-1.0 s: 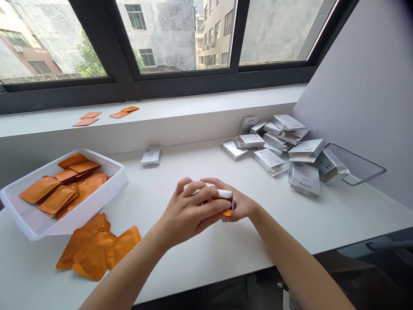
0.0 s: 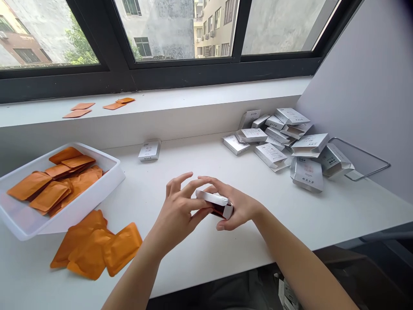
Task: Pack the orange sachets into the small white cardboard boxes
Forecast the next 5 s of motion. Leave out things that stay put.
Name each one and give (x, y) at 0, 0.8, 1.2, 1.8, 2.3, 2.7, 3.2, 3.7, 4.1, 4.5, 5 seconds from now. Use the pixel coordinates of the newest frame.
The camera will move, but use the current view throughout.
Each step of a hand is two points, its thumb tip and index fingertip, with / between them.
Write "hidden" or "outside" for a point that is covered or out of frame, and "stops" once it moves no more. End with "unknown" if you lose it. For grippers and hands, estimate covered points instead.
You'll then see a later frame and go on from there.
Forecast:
small white cardboard box: (215, 203) (214, 206) (213, 210) (217, 209) (218, 210) (220, 209) (217, 214) (216, 211) (216, 213) (218, 214) (215, 209)
left hand: (209, 205)/(215, 210) (208, 212)/(211, 215) (213, 220)/(216, 221) (212, 218)/(217, 217) (214, 218)/(218, 217) (204, 203)/(204, 208) (202, 200)/(202, 206) (203, 200)/(202, 204) (203, 201)/(202, 206) (204, 201)/(202, 207) (207, 225)/(211, 214)
right hand: (218, 232)/(198, 182) (217, 227)/(200, 186) (217, 233)/(198, 195) (224, 235)/(203, 188) (222, 234)/(203, 197) (223, 239)/(201, 197) (221, 246)/(198, 202) (224, 250)/(194, 206) (223, 253)/(197, 206) (223, 254)/(199, 209) (228, 252)/(200, 205)

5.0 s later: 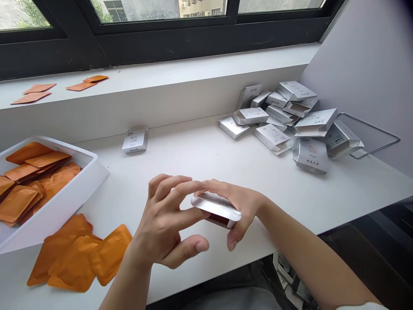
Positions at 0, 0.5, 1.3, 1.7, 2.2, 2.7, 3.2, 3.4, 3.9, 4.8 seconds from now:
small white cardboard box: (216, 208) (216, 208) (220, 210) (219, 209) (220, 205) (217, 206) (217, 201) (216, 196) (207, 187) (211, 194)
orange sachet: (112, 254) (112, 254) (112, 254) (112, 254) (112, 254) (112, 254) (112, 254) (112, 254) (113, 251) (207, 216)
left hand: (209, 238)/(212, 216) (220, 251)/(221, 217) (216, 259)/(212, 217) (216, 255)/(207, 215) (214, 254)/(211, 207) (216, 246)/(209, 206) (221, 226)/(213, 204) (224, 215)/(215, 193) (121, 256)/(108, 237) (207, 222)/(219, 226)
right hand: (234, 256)/(197, 203) (233, 252)/(197, 203) (238, 255)/(200, 199) (233, 252)/(197, 200) (235, 245)/(199, 201) (232, 244)/(198, 201) (227, 235)/(199, 191) (212, 224)/(197, 187) (207, 197)/(199, 176) (215, 198)/(193, 195)

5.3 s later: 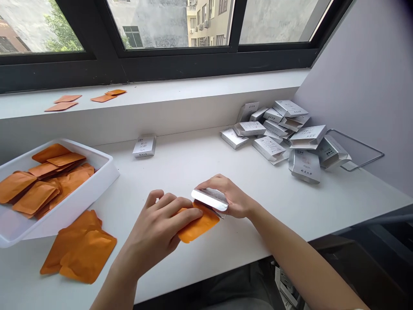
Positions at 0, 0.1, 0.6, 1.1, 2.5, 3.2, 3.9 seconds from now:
small white cardboard box: (210, 200) (210, 199) (214, 196) (212, 192) (219, 190) (214, 188) (219, 189)
orange sachet: (198, 222) (202, 223) (212, 213) (212, 214) (220, 202) (218, 206) (226, 205)
left hand: (183, 214)/(203, 214) (188, 215)/(207, 214) (198, 206)/(205, 211) (188, 208)/(196, 205) (197, 196)/(202, 205) (200, 202)/(208, 200) (219, 205)/(220, 200)
right hand: (212, 205)/(195, 195) (209, 210)/(195, 195) (216, 205)/(199, 192) (209, 197)/(197, 190) (220, 208)/(198, 186) (221, 191)/(198, 184) (226, 185)/(204, 190)

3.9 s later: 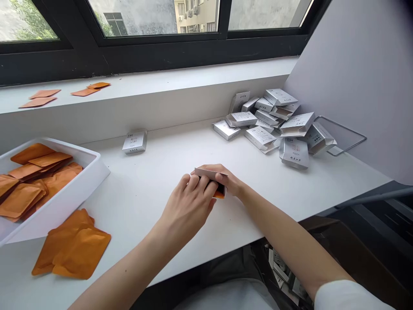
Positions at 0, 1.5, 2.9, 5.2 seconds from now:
orange sachet: (218, 193) hidden (210, 173) hidden
left hand: (211, 194)/(213, 190) (205, 183)/(202, 199) (202, 178)/(200, 166) (198, 207)/(200, 192)
right hand: (216, 174)/(196, 180) (213, 167)/(218, 181) unknown

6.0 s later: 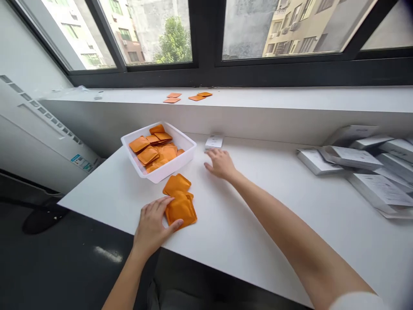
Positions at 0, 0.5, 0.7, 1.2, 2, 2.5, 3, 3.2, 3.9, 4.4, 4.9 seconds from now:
small white cardboard box: (214, 144) (240, 178) (236, 181) (238, 201) (255, 189) (260, 186) (257, 185) stops
small bunch of orange sachets: (181, 212) (177, 210) (187, 205) (189, 207) (237, 220) (209, 212) (224, 227) (222, 225) (227, 223) (227, 228) (231, 221)
orange sachet: (186, 206) (186, 206) (186, 206) (186, 206) (223, 202) (251, 231) stops
left hand: (180, 216)/(174, 198) (174, 212)/(165, 201) (183, 206)/(171, 192) (241, 195)/(233, 185) (237, 234)/(230, 203) (211, 221)/(203, 196) (221, 235)/(217, 207) (220, 234)/(214, 206) (226, 232)/(218, 206) (221, 238)/(218, 208) (224, 231)/(219, 202)
right hand: (207, 163)/(208, 154) (234, 196)/(235, 179) (243, 202)/(242, 183) (253, 220)/(249, 191) (260, 198)/(273, 182) (267, 191)/(279, 178) (266, 193)/(276, 179) stops

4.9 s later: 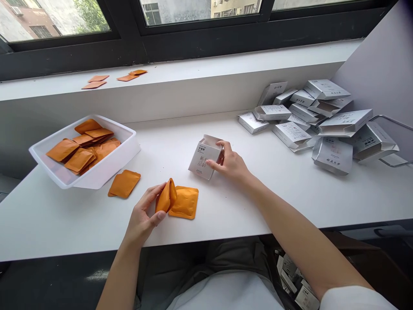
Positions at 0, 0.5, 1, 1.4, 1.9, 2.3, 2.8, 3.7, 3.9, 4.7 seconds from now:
small white cardboard box: (206, 158) (206, 158) (206, 157) (209, 155) (213, 149) (222, 142) (212, 153) (203, 163) (204, 158) (207, 157)
small bunch of orange sachets: (166, 197) (182, 222) (182, 204) (185, 195) (185, 195) (185, 195) (185, 195) (185, 195) (185, 195) (151, 167)
orange sachet: (185, 202) (185, 202) (187, 184) (189, 176) stops
orange sachet: (125, 183) (125, 183) (125, 183) (132, 181) (164, 157) (187, 165) (179, 155) hidden hidden (174, 153)
left hand: (164, 208)/(166, 184) (179, 221)/(178, 202) (185, 214)/(182, 192) (133, 192)/(125, 181) (160, 168)/(160, 167) (185, 164)/(182, 161) (178, 157)/(175, 156) (190, 153)/(193, 154) (183, 152)/(187, 153) (147, 166)/(151, 166)
right hand: (208, 161)/(215, 147) (208, 162)/(215, 148) (208, 162)/(215, 148) (209, 159)/(218, 145) (211, 158)/(224, 142) (220, 151)/(234, 135) (213, 163)/(223, 145) (206, 172)/(211, 153) (206, 167)/(214, 149) (209, 167)/(216, 147)

